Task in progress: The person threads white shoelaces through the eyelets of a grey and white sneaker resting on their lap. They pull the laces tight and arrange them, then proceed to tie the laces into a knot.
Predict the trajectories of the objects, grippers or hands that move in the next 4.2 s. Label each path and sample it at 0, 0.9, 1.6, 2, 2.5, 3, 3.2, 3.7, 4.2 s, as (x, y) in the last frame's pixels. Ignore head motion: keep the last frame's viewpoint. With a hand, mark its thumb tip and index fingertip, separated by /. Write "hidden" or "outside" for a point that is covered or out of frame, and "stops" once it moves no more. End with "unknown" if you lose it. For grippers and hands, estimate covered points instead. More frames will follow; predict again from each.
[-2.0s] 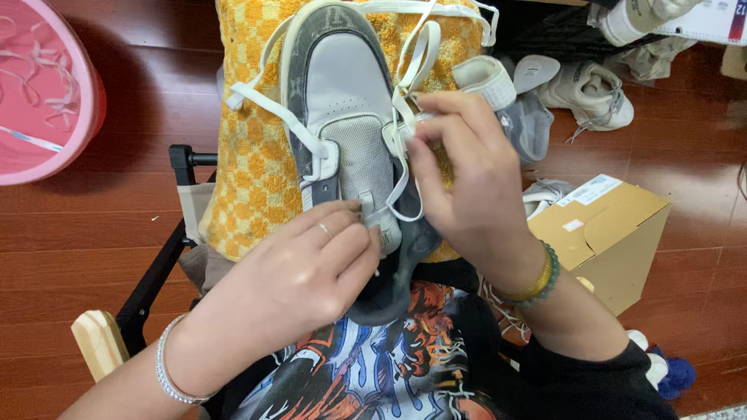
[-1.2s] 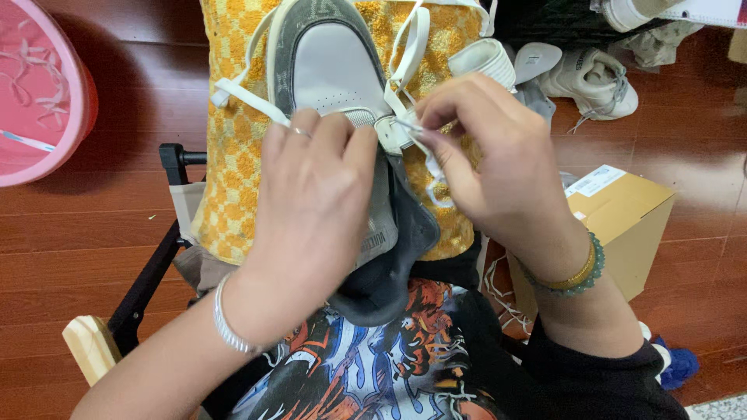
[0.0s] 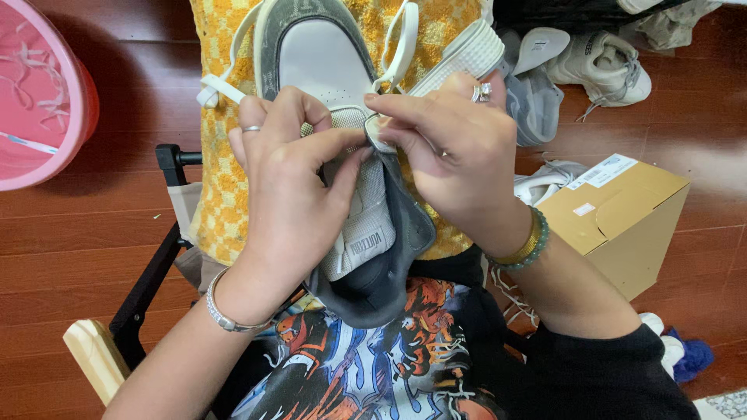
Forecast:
grey and white sneaker: (341, 152) (338, 163) (329, 169) (324, 161) (327, 167) (339, 169) stops
white shoelace: (385, 84) (385, 84) (374, 95) (368, 87) (377, 101) (404, 201) (403, 194) (393, 186) (374, 192)
left hand: (362, 157)/(363, 141) (360, 155)/(347, 159) (321, 238)/(332, 201) (334, 282)/(333, 242) (349, 280)/(343, 247) (341, 271)/(348, 248) (347, 264)/(372, 219) (345, 240)/(372, 218) (335, 230)/(354, 209)
right hand: (385, 126)/(376, 98) (382, 184)/(362, 142) (366, 167)/(369, 150) (363, 175)/(363, 150) (377, 206)/(369, 191) (397, 270)/(384, 256) (394, 271)/(380, 253) (393, 233)/(376, 238) (390, 207)/(378, 161)

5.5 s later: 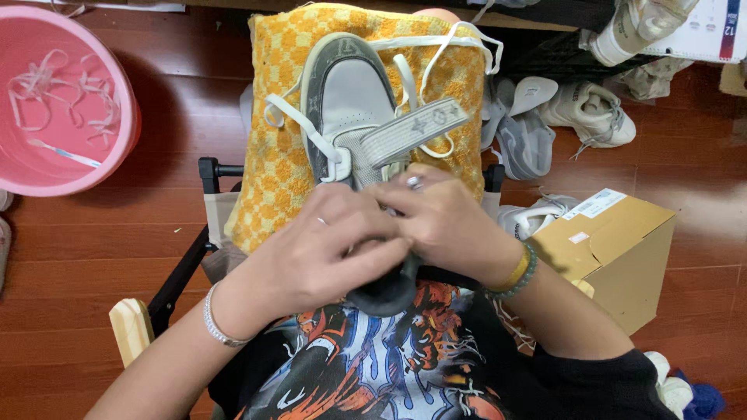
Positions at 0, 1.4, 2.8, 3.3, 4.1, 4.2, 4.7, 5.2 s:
grey and white sneaker: (362, 169) (360, 170) (365, 159) (369, 160) (378, 165) (378, 164) (365, 176) (362, 182)
white shoelace: (430, 149) (421, 150) (421, 171) (397, 186) (382, 260) (378, 263) (411, 247) (379, 211)
left hand: (376, 263)/(392, 242) (367, 188)/(399, 134) (376, 235)/(392, 167) (354, 227)/(367, 140) (376, 236)/(404, 205) (379, 240)/(401, 214) (381, 262)/(379, 249) (385, 314)/(384, 295)
right hand: (382, 233)/(369, 215) (367, 225)/(367, 212) (436, 166)/(418, 174) (421, 172)/(407, 191) (408, 315)/(413, 330) (403, 322)/(408, 335) (373, 180)/(380, 96) (352, 144)/(339, 65)

